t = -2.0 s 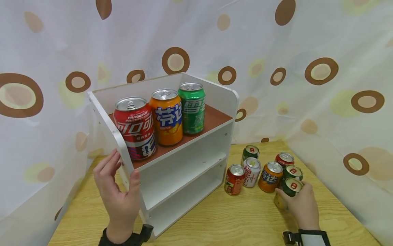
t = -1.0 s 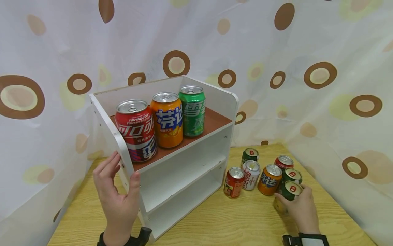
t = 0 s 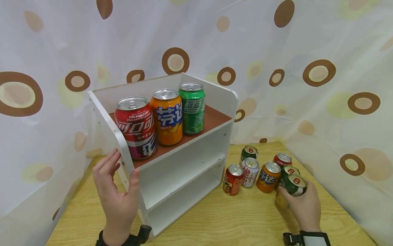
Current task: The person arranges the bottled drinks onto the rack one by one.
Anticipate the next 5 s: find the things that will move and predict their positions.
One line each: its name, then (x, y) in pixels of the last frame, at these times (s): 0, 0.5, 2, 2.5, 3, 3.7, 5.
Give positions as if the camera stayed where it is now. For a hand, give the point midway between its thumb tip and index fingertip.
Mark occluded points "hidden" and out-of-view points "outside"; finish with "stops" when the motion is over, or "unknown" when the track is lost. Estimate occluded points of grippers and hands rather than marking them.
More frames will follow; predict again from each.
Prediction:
dark green and gold can: (290, 190) (286, 180) (260, 132) (249, 118) (235, 106) (225, 102) (216, 102)
right hand: (292, 181) (285, 169) (259, 122) (247, 108) (234, 98) (225, 93) (219, 92)

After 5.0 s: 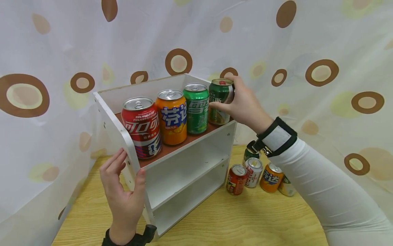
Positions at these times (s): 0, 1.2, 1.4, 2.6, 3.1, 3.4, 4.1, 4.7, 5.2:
right hand: (222, 93) (225, 92) (225, 91) (229, 86) (226, 88) (224, 90) (224, 91) (225, 89) (228, 87)

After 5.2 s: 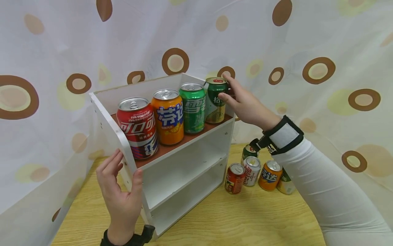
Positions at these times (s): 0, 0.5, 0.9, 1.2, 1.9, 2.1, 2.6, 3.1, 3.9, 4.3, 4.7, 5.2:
right hand: (225, 86) (222, 97) (222, 99) (221, 100) (218, 101) (219, 101) (239, 110) (242, 141) (235, 165) (235, 168) stops

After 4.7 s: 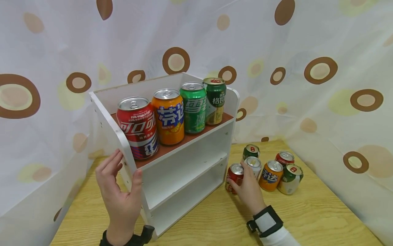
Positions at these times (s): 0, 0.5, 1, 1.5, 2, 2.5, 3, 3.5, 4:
red Coca-Cola can with yellow artwork: (234, 178) (235, 178) (235, 178) (237, 177) (237, 169) (219, 161) (207, 158) (200, 155) (198, 153)
right hand: (238, 169) (239, 170) (239, 170) (241, 166) (239, 155) (225, 146) (214, 143) (208, 142) (206, 141)

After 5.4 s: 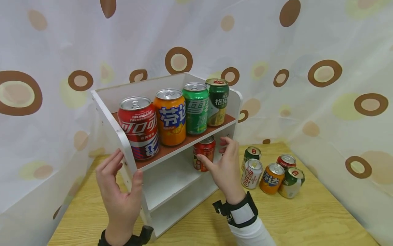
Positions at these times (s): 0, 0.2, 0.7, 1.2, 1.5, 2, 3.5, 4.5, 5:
right hand: (213, 146) (210, 149) (209, 149) (211, 146) (210, 146) (207, 151) stops

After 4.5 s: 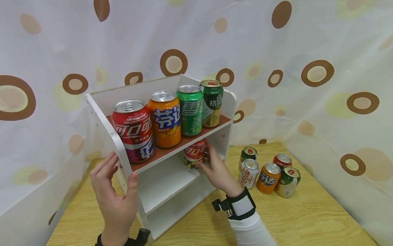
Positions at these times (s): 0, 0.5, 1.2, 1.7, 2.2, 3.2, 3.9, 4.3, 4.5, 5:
red Coca-Cola can with yellow artwork: (195, 154) (194, 153) (194, 153) (194, 153) (194, 153) (187, 157) (176, 165) (167, 171) (164, 173) (156, 178)
right hand: (204, 150) (201, 152) (201, 152) (201, 152) (202, 152) (195, 157) (184, 164) (176, 169) (173, 171) (165, 176)

